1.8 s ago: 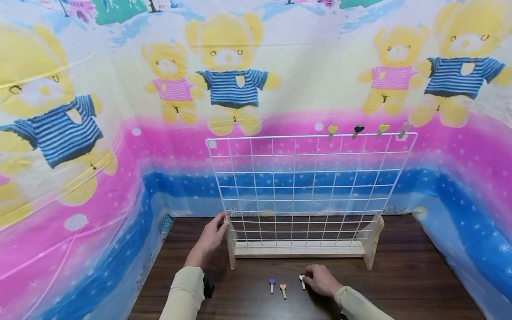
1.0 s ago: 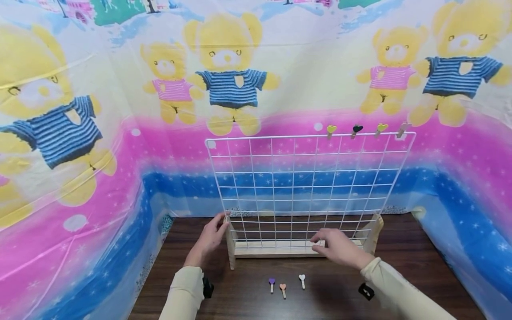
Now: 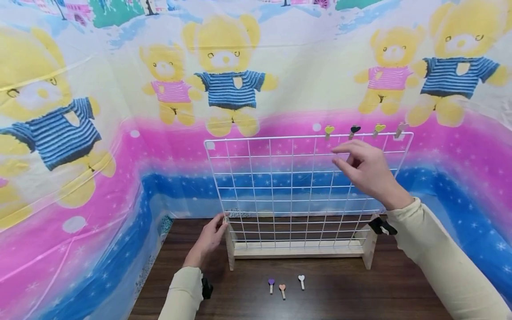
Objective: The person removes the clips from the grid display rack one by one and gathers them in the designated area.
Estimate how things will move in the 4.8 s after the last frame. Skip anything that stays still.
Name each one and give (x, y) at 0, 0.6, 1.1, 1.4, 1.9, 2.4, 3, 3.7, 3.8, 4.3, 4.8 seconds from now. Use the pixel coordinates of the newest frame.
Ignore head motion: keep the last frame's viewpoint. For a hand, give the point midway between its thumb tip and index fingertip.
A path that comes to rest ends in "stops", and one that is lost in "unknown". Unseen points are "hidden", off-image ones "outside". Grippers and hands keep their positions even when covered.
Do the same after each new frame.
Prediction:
yellow heart clip: (329, 132) (329, 132) (328, 133) (327, 133) (326, 137) (326, 173) (322, 223) (322, 265) (321, 269) (318, 281) (317, 283)
right hand: (323, 158) (316, 130) (316, 130) (316, 132) (316, 135) (315, 171) (312, 218) (312, 258) (312, 261) (308, 272) (308, 275)

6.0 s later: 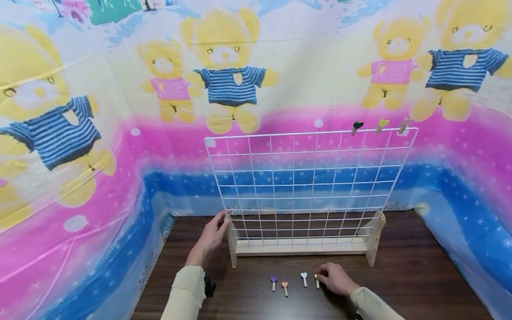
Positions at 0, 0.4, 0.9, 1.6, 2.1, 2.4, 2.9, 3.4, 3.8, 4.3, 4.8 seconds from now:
right hand: (309, 271) (313, 264) (318, 249) (326, 220) (333, 205) (335, 199) (336, 195) (337, 189) (342, 168) (349, 134) (343, 124)

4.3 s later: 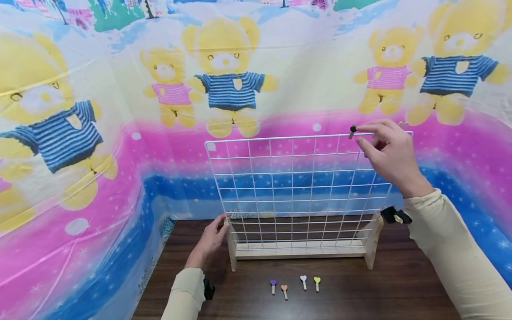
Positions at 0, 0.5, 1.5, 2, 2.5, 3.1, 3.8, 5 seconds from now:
dark green heart clip: (353, 132) (353, 131) (354, 133) (346, 181) (332, 229) (328, 264) (327, 283) (327, 282)
right hand: (347, 137) (340, 127) (343, 132) (335, 178) (323, 225) (319, 258) (318, 274) (318, 274)

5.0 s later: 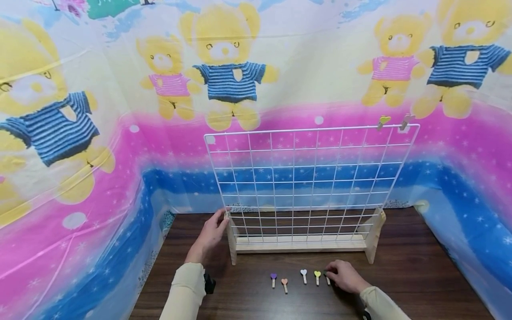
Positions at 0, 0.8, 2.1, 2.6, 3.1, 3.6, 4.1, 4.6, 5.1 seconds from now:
right hand: (318, 268) (324, 253) (341, 223) (345, 203) (347, 191) (344, 185) (340, 182) (331, 182) (321, 184)

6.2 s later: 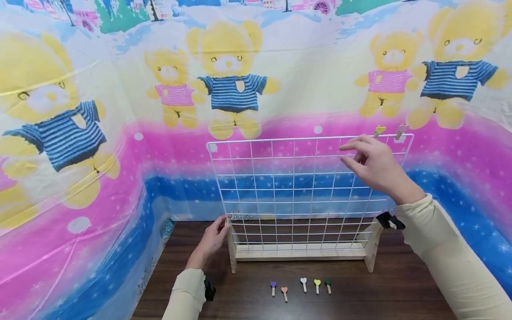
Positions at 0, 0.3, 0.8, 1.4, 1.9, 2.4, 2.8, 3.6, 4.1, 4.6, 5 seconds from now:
yellow heart clip: (379, 132) (379, 132) (379, 133) (378, 134) (378, 135) (378, 136) (378, 136) (379, 142) (369, 178) (353, 214) (349, 229)
right hand: (331, 156) (349, 134) (366, 128) (364, 131) (366, 134) (367, 134) (367, 134) (368, 141) (356, 176) (342, 208) (337, 223)

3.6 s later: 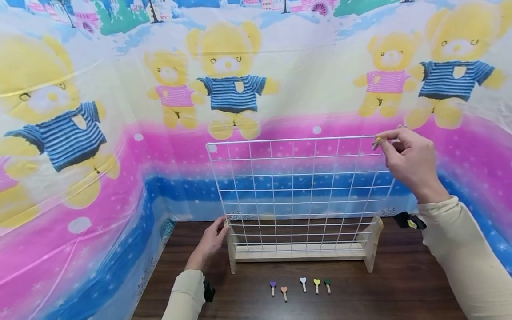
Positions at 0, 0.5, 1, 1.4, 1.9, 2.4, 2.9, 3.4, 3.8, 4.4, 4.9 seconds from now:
yellow heart clip: (377, 142) (367, 178) (352, 213) (347, 228) (342, 240) (341, 241) (343, 241) (342, 245) (341, 249) (342, 253) (342, 255)
right hand: (366, 141) (355, 176) (341, 208) (336, 223) (331, 233) (330, 235) (330, 235) (331, 238) (330, 243) (331, 246) (331, 248)

